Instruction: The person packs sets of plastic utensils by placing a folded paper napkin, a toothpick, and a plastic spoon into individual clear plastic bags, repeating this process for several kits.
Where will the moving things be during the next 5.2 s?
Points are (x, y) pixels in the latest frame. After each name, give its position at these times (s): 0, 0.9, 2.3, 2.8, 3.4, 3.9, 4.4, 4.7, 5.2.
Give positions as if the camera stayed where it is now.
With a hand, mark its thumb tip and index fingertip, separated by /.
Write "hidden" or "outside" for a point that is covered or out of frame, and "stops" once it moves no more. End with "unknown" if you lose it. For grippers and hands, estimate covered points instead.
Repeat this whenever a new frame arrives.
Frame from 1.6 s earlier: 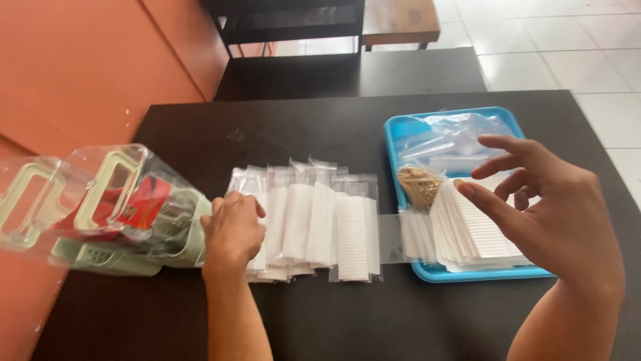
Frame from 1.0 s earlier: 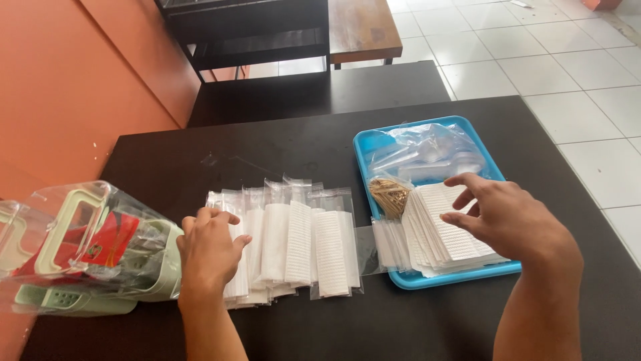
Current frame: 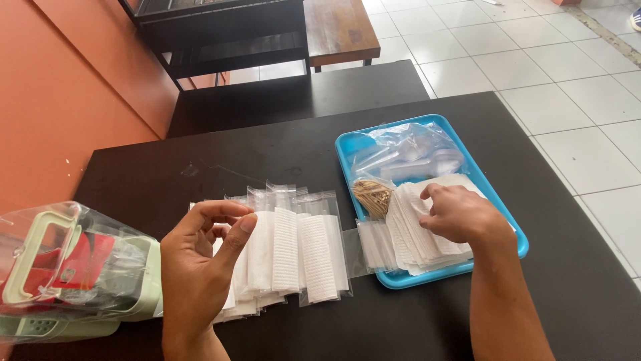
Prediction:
white paper napkin: (441, 206) (455, 175) (297, 183) (337, 197) (347, 238) (352, 228) (377, 215) (359, 264) (382, 218)
left hand: (251, 217)/(247, 216) (270, 222)/(267, 222) (274, 204)/(269, 180) (279, 212)/(274, 197) (281, 234)/(300, 227) (306, 236)/(300, 230) (278, 215)/(288, 213) (358, 258)/(369, 249) (332, 241)/(335, 233)
right hand: (428, 216)/(423, 198) (449, 187)/(457, 150) (343, 228)/(343, 181) (383, 207)/(378, 182) (402, 220)/(391, 208) (398, 209)/(403, 209) (410, 203)/(420, 173) (366, 261)/(365, 230) (408, 181)/(412, 177)

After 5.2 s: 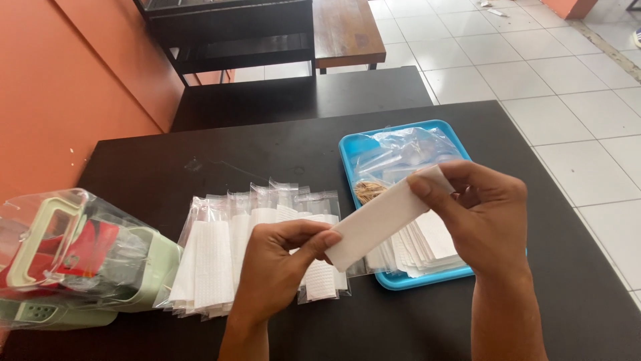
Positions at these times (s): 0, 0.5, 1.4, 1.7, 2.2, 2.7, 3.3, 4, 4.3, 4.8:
white paper napkin: (388, 218) (382, 222) (421, 256) (417, 260) (437, 260) (408, 268) (392, 304) (445, 263) (436, 235) (436, 223)
clear plastic bag: hidden hidden (366, 248) (357, 236) (300, 190) (308, 239) (332, 267) (325, 239) (344, 265) (348, 281)
left hand: (337, 237)/(340, 230) (365, 236)/(364, 237) (358, 235)/(352, 223) (350, 221)/(347, 208) (248, 215)/(258, 201) (264, 206)/(275, 189) (333, 227)/(327, 225) (316, 222)/(317, 216) (350, 243)/(346, 240) (359, 267)/(356, 259)
right hand: (415, 182)/(418, 178) (395, 210)/(385, 176) (394, 233)/(378, 205) (394, 241)/(376, 200) (403, 234)/(383, 186) (378, 233)/(356, 191) (361, 287)/(331, 250) (437, 247)/(459, 176) (428, 236)/(465, 167) (416, 221)/(424, 212)

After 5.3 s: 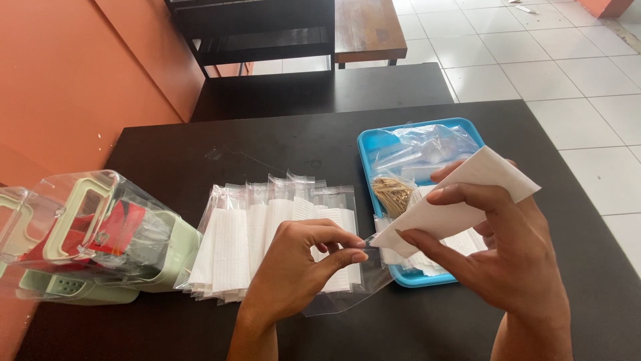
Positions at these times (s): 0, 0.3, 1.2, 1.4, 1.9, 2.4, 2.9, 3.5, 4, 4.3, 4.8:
white paper napkin: (453, 204) (448, 206) (437, 202) (437, 194) (397, 181) (368, 227) (349, 240) (350, 237) (338, 244) (333, 242) (308, 231)
clear plastic bag: (356, 276) (363, 261) (366, 271) (369, 263) (347, 251) (357, 237) (347, 240) (348, 235) (343, 237) (343, 234) (316, 221)
left hand: (370, 255)/(370, 249) (371, 256)/(372, 250) (372, 258)/(377, 248) (373, 251)/(376, 245) (345, 216)/(350, 215) (350, 224)/(356, 219) (351, 224)/(358, 220) (347, 219)/(352, 216) (350, 220)/(355, 212) (361, 238)/(353, 215) (312, 212)/(311, 211)
right hand: (406, 241)/(439, 195) (398, 245)/(413, 210) (402, 241)/(422, 200) (399, 239)/(422, 204) (390, 263)/(382, 207) (390, 248)/(395, 197) (389, 228)/(389, 204) (367, 254)/(376, 196) (360, 255)/(363, 232) (375, 238)/(370, 228) (421, 182)/(419, 174)

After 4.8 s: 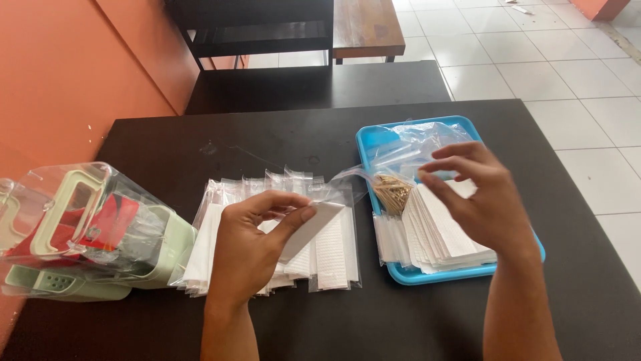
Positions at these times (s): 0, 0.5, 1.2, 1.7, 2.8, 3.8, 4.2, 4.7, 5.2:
white paper napkin: (309, 229) (311, 236) (304, 236) (306, 245) (295, 225) (282, 227) (283, 230) (284, 229) (291, 229)
clear plastic bag: (317, 219) (318, 229) (311, 229) (313, 234) (301, 215) (289, 208) (291, 210) (291, 210) (298, 216)
clear plastic spoon: hidden hidden hidden hidden hidden hidden hidden (395, 144) (404, 85)
left hand: (312, 209)/(311, 208) (319, 220)/(320, 216) (314, 219)/(316, 215) (315, 216)/(315, 215) (301, 204)/(301, 202) (280, 196)/(278, 195) (282, 197)/(280, 197) (284, 197)/(282, 197) (293, 200)/(294, 201)
right hand: (423, 180)/(421, 172) (382, 161)/(385, 160) (379, 170)/(381, 170) (404, 159)/(425, 131) (376, 191)/(339, 166) (390, 167)/(378, 158) (396, 167)/(386, 158) (389, 144)/(383, 137) (419, 52)/(462, 1)

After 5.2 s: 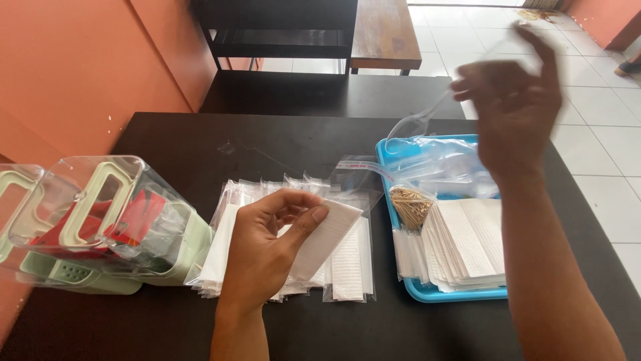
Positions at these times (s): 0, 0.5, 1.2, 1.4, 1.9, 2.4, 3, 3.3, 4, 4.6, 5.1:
white paper napkin: (320, 239) (332, 247) (329, 237) (321, 235) (301, 227) (245, 246) (227, 251) stops
clear plastic bag: (329, 226) (338, 237) (335, 222) (330, 219) (309, 210) (244, 231) (227, 243) stops
clear plastic spoon: (441, 102) (465, 147) (368, 196) hidden hidden hidden hidden hidden hidden hidden hidden
white paper napkin: (476, 236) (476, 236) (476, 236) (476, 236) (476, 236) (476, 236) (476, 236) (476, 236) (497, 235) (487, 257) (430, 232)
left hand: (325, 209)/(325, 210) (338, 221)/(339, 220) (331, 209)/(331, 208) (329, 207)/(329, 207) (304, 198)/(300, 200) (235, 203)/(218, 197) (258, 197)/(237, 189) (275, 189)/(261, 182) (297, 192)/(285, 184) (412, 254)/(399, 217) (370, 219)/(358, 204)
right hand: (460, 72)/(510, 26) (494, 113)/(526, 102) (382, 199)/(417, 154) (359, 217)/(371, 171) (405, 201)/(371, 162) (493, 190)/(502, 165) (442, 241)/(463, 217) (459, 231)/(462, 226) (456, 233)/(468, 212) (423, 257)/(417, 239) (435, 232)/(448, 204)

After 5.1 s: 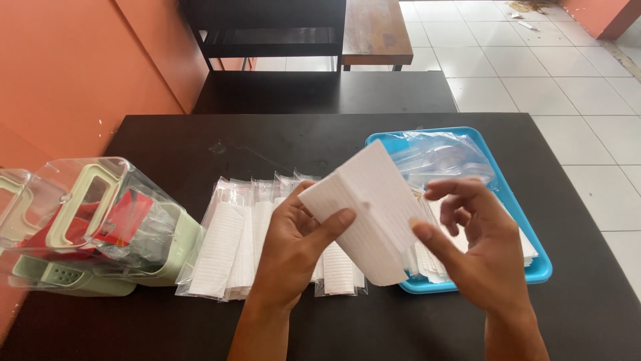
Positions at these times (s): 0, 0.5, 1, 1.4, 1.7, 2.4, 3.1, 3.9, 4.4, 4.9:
white paper napkin: (366, 213) (364, 190) (384, 230) (411, 242) (485, 213) (492, 233) (481, 229) (443, 221) (481, 247) (468, 235)
clear plastic bag: hidden hidden hidden hidden (403, 245) (403, 245) (406, 244) (416, 238) (346, 185) (397, 203)
left hand: (352, 212)/(342, 198) (338, 199)/(327, 182) (335, 211)/(345, 209) (343, 214)/(369, 242) (397, 231)/(395, 245) (402, 258)/(403, 253) (416, 253)/(416, 247) (414, 234)/(417, 226) (327, 236)/(323, 198) (345, 236)/(375, 245)
right hand: (416, 223)/(430, 195) (398, 225)/(392, 192) (447, 224)/(433, 207) (462, 228)/(443, 212) (485, 194)/(515, 148) (490, 192)/(461, 192) (448, 213)/(445, 205) (410, 246)/(434, 214) (452, 207)/(447, 197) (549, 230)/(466, 154)

